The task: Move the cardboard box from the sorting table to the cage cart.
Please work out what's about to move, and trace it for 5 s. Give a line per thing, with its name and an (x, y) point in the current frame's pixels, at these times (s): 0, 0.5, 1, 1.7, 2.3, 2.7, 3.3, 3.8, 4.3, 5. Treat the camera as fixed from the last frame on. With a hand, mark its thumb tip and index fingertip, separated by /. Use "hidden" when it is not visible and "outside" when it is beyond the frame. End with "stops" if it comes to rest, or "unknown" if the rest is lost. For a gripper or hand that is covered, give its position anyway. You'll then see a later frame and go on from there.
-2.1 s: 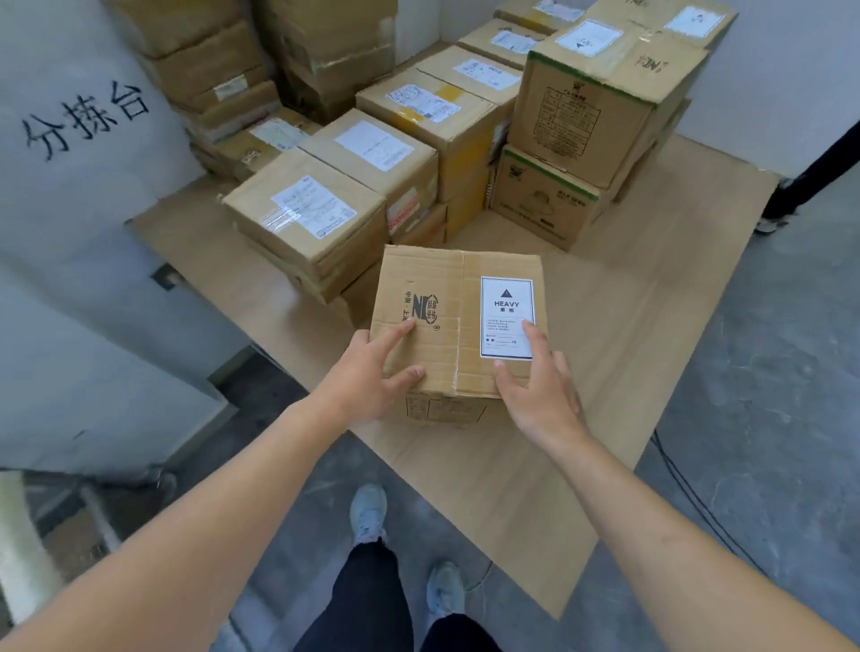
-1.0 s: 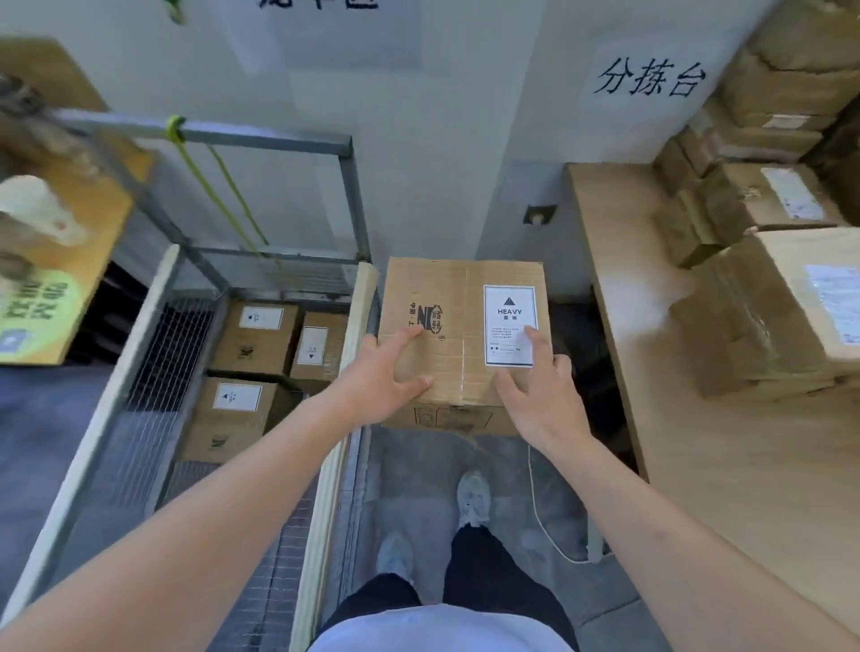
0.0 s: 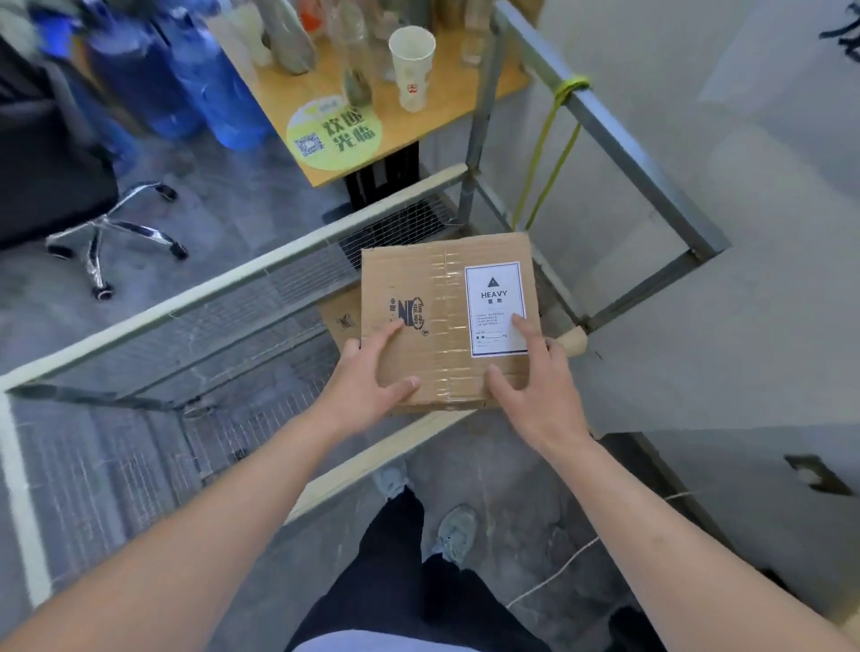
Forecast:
cardboard box with HEAVY label: (450, 323) (364, 303) (374, 341) (396, 358) (399, 377) (404, 384) stops
left hand: (417, 375)/(399, 318) (354, 330)/(342, 306) (368, 369)/(356, 351) (396, 413)/(370, 356) (394, 423)/(378, 379) (395, 402)/(384, 385) (372, 361)/(369, 335) (360, 297)/(362, 255) (490, 271)/(495, 209) (821, 438)/outside
right hand: (493, 364)/(519, 312) (412, 311)/(425, 285) (407, 344)/(412, 328) (442, 386)/(418, 340) (436, 383)/(419, 362) (422, 384)/(421, 368) (392, 357)/(392, 334) (379, 297)/(384, 255) (526, 278)/(533, 216) (856, 485)/outside

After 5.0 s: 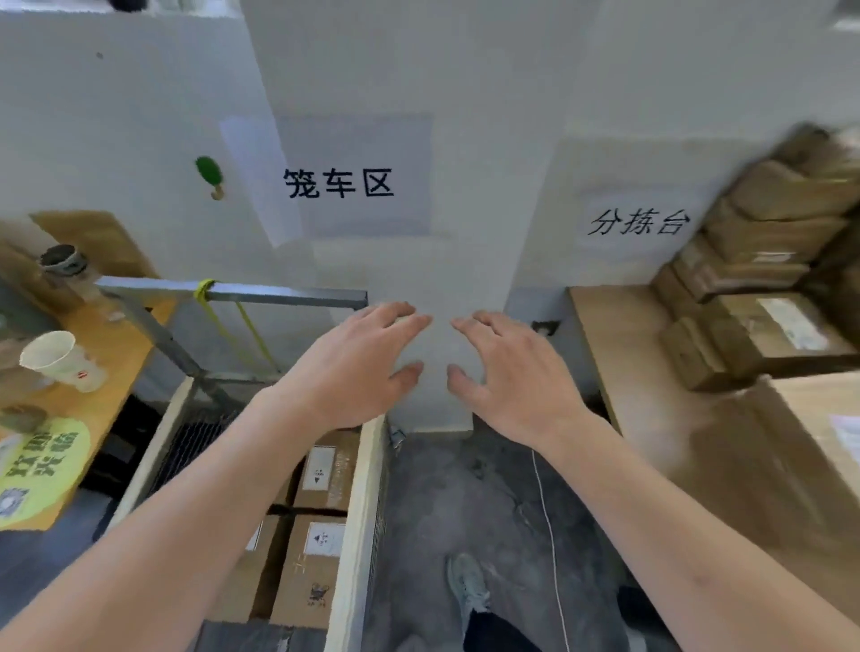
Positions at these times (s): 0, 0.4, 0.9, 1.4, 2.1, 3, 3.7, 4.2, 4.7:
left hand: (425, 360)/(431, 303) (635, 441)/(662, 380) outside outside outside outside outside outside outside
right hand: (450, 363)/(457, 318) (668, 466)/(694, 400) outside outside unknown

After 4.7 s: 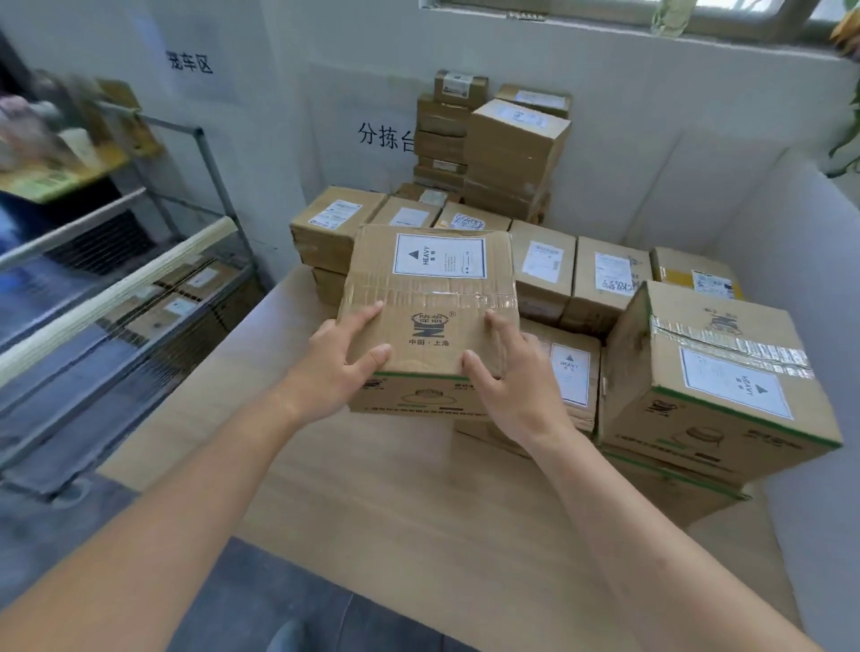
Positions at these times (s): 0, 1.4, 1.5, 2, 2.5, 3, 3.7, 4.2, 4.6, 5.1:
green-edged cardboard box with HEAVY label: (430, 316) outside outside outside outside outside (58, 334) (86, 374) (93, 374) (102, 373)
left hand: (385, 343)/(378, 297) outside outside outside outside outside outside (36, 340)/(24, 346) (53, 355)/(36, 353) (49, 350)/(41, 345)
right hand: (470, 349)/(495, 304) outside outside outside outside outside (20, 277)/(23, 270) (61, 327)/(64, 321) (83, 339)/(72, 330) (73, 335)/(70, 334)

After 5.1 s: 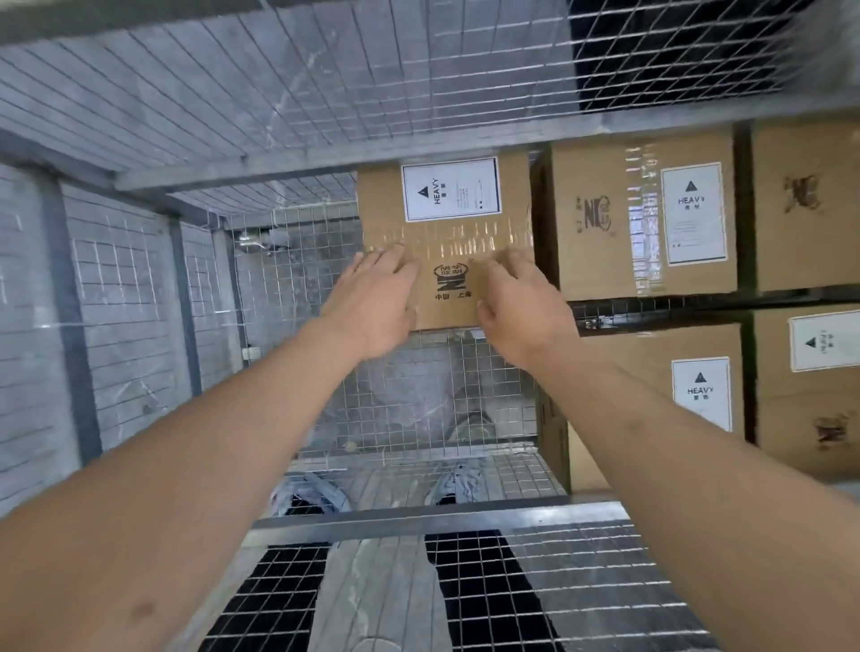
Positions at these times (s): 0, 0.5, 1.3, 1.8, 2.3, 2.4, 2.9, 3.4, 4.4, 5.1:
left hand: (418, 308)/(418, 252) (384, 365)/(423, 256) unknown
right hand: (487, 304)/(484, 274) (443, 348)/(487, 272) unknown

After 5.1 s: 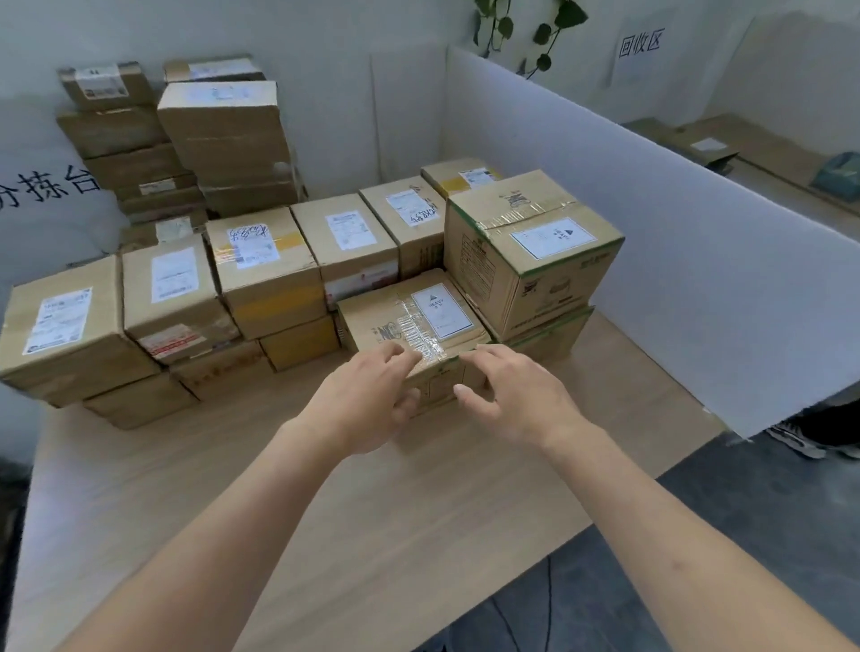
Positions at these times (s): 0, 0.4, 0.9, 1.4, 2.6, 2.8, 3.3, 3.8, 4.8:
creased cardboard box with HEAVY label: (414, 329) (414, 329) (404, 359) (391, 361) (222, 493) (90, 616) outside outside outside
left hand: (417, 386)/(419, 353) (396, 375)/(391, 353) (382, 385)/(370, 363) (366, 391)/(344, 360) (188, 635)/(84, 603) outside outside unknown
right hand: (457, 382)/(462, 350) (448, 347)/(453, 335) (442, 361)/(448, 337) (425, 373)/(434, 334) (298, 506)/(277, 414) (174, 621)/(147, 512) outside outside outside

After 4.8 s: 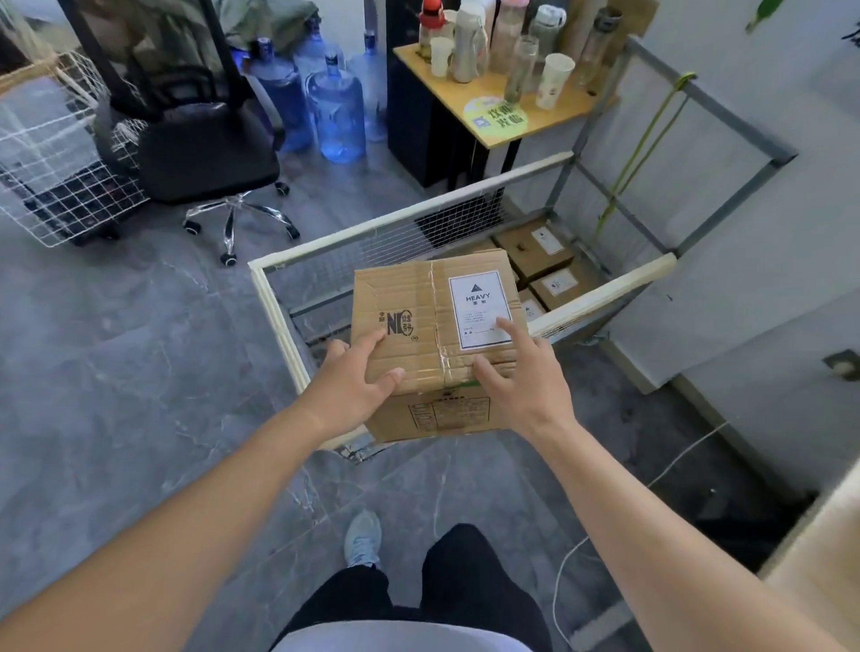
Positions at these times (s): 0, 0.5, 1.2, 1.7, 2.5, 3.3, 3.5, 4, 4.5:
creased cardboard box with HEAVY label: (437, 343) (445, 262) (441, 291) (445, 321) (451, 353) stops
left hand: (402, 365)/(382, 325) (421, 286)/(400, 266) (424, 301)/(409, 294) (444, 349)/(420, 325) (438, 378)/(430, 342) (432, 340)/(429, 331) (434, 317)/(426, 310) (438, 252)/(439, 236) (561, 153)/(573, 113)
right hand: (478, 354)/(504, 313) (477, 269)/(486, 246) (461, 290)/(464, 281) (477, 337)/(466, 310) (475, 360)/(464, 336) (461, 334)/(456, 322) (454, 317)/(453, 305) (452, 250)/(458, 236) (576, 132)/(592, 114)

